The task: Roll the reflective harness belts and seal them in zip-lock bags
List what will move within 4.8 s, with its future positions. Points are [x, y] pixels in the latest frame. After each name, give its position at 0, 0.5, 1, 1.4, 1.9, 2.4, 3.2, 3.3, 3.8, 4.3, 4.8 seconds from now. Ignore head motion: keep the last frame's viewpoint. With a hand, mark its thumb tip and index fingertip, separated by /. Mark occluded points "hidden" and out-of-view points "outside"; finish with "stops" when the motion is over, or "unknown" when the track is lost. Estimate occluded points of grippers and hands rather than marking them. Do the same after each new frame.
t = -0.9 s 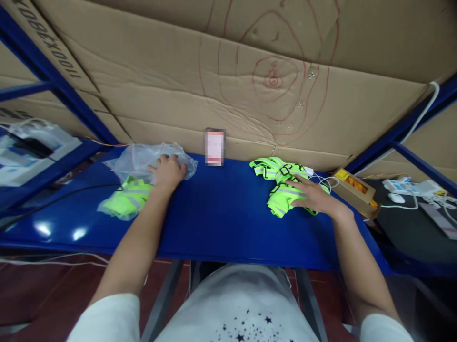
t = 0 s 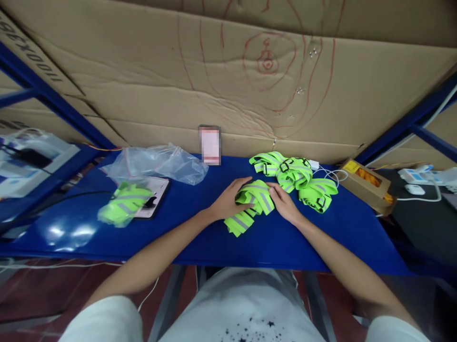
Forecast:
neon green reflective harness belt: [251, 202] [241, 206] [238, 210] [236, 202] [237, 209] [235, 209] [238, 215] [239, 216] [227, 207] stops
left hand: [252, 204]/[253, 179] [248, 193]/[249, 181] [236, 186]/[238, 178] [225, 176]/[226, 169] [220, 169]/[218, 164] [251, 207]/[260, 199] [243, 205]/[246, 191] [241, 204]/[244, 191] [254, 210]/[259, 196] [246, 207]/[246, 189] [286, 209]/[273, 203]
right hand: [271, 187]/[264, 184] [260, 204]/[259, 185] [255, 219]/[249, 204] [252, 222]/[253, 218] [251, 233]/[253, 225] [245, 253]/[239, 234] [272, 244]/[269, 236] [287, 241]/[283, 238] [268, 243]/[259, 236] [304, 238]/[303, 225] [295, 203]/[275, 195]

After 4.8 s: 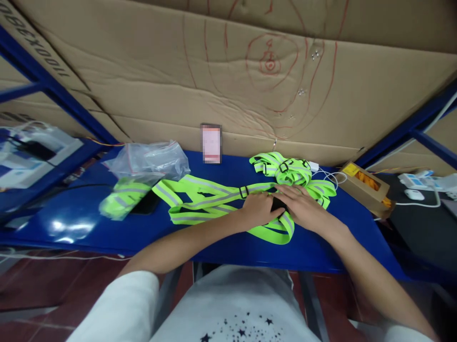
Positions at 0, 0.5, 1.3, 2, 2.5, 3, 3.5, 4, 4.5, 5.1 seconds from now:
neon green reflective harness belt: [227, 204] [227, 204] [228, 200] [241, 211] [249, 219] [242, 228] [244, 228] [243, 229] [253, 232] [254, 220]
left hand: [283, 210]/[271, 204] [279, 212]/[273, 203] [179, 182]/[183, 172] unknown
right hand: [292, 204]/[273, 195] [285, 214]/[278, 204] [324, 189]/[318, 182] unknown

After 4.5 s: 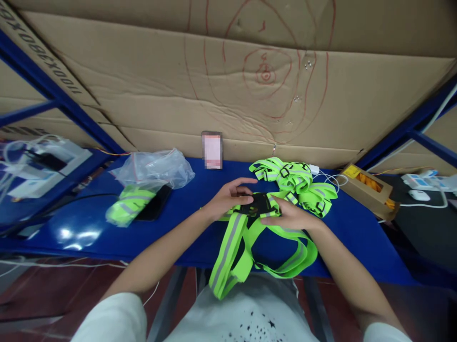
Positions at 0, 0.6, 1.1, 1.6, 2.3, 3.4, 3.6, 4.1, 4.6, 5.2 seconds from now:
neon green reflective harness belt: [253, 236] [254, 224] [259, 222] [254, 230] [256, 230] [252, 230] [252, 228] [252, 230] [253, 232] [259, 218]
left hand: [254, 201]/[257, 182] [267, 201]/[272, 185] [262, 191]/[263, 184] [266, 204]/[267, 196] [270, 224]/[277, 218] [272, 226]/[276, 225] [271, 227]/[272, 225] [273, 225]/[274, 226] [273, 230]/[277, 219] [267, 239]/[272, 231]
right hand: [261, 225]/[252, 200] [276, 178]/[266, 182] [270, 180]/[255, 183] [257, 189]/[261, 165] [259, 183]/[260, 186] [261, 187]/[260, 189] [262, 185]/[261, 179] [260, 194]/[255, 189] [256, 206]/[252, 189] [268, 187]/[264, 196]

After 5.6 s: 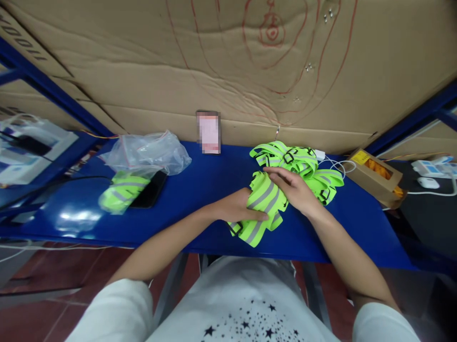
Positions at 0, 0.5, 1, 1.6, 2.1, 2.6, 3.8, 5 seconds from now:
neon green reflective harness belt: [261, 205] [259, 202] [265, 203] [274, 192] [289, 167] [290, 168] [264, 183] [256, 197]
left hand: [270, 221]/[271, 211] [270, 211]/[267, 204] [264, 224]/[275, 217] [263, 215]/[266, 209] [259, 189]/[257, 188] [253, 182]/[252, 170] [268, 204]/[269, 193] [266, 213]/[266, 204]
right hand: [270, 175]/[263, 171] [254, 197]/[255, 179] [262, 185]/[265, 171] [292, 159]/[277, 162] [322, 146]/[303, 144] [316, 152]/[303, 146] [258, 181]/[259, 160] [261, 187]/[256, 177]

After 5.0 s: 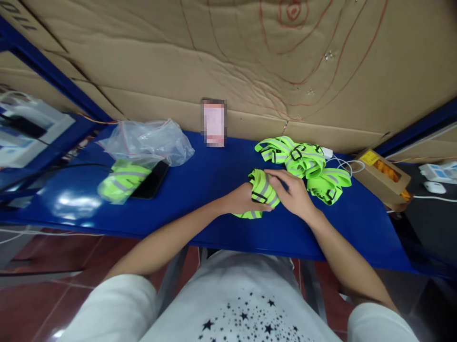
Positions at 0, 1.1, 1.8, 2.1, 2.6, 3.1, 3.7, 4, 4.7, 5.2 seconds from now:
neon green reflective harness belt: [261, 193] [266, 188] [267, 187] [265, 187] [263, 182] [268, 181] [263, 182] [262, 181] [269, 176] [268, 176]
clear zip-lock bag: [176, 146] [176, 146] [176, 146] [176, 146] [176, 146] [176, 146] [176, 146] [176, 146] [170, 145] [205, 173]
left hand: [271, 210]/[271, 201] [274, 208]/[273, 205] [263, 193]/[252, 164] [262, 184]/[245, 164] [266, 184]/[249, 162] [271, 198]/[268, 176] [268, 186]/[265, 176] [268, 187]/[264, 173] [198, 159]/[192, 143] [187, 195]/[211, 180]
right hand: [267, 183]/[263, 172] [270, 179]/[273, 177] [262, 196]/[264, 178] [259, 196]/[260, 177] [261, 190]/[263, 174] [269, 177]/[270, 169] [269, 176]/[261, 171] [265, 181]/[262, 177] [267, 177]/[268, 171] [266, 178]/[266, 171]

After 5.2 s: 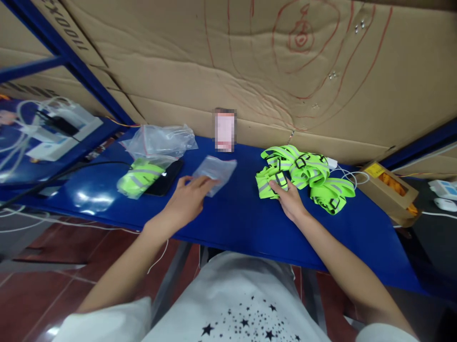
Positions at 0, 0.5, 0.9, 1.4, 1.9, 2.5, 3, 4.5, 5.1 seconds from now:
neon green reflective harness belt: [272, 181] [272, 182] [288, 175] [284, 180] [276, 197] [279, 197] [276, 207] [274, 206] [272, 212]
clear zip-lock bag: [214, 175] [234, 211] [237, 212] [239, 203] [240, 202] [243, 200] [244, 194] stops
left hand: [196, 194]/[218, 182] [239, 239]/[257, 201] [259, 218]/[265, 187] [265, 224]/[267, 182] [262, 214]/[267, 178] [259, 201]/[260, 200] [264, 209]/[272, 197] [261, 226]/[272, 180] [262, 227]/[273, 185]
right hand: [271, 183]/[271, 177] [271, 182]/[272, 176] [285, 174]/[287, 167] [278, 189]/[283, 171] [272, 208]/[270, 187] [280, 188]/[277, 191] [275, 207]/[269, 198] [277, 199]/[270, 199] [269, 207]/[263, 194]

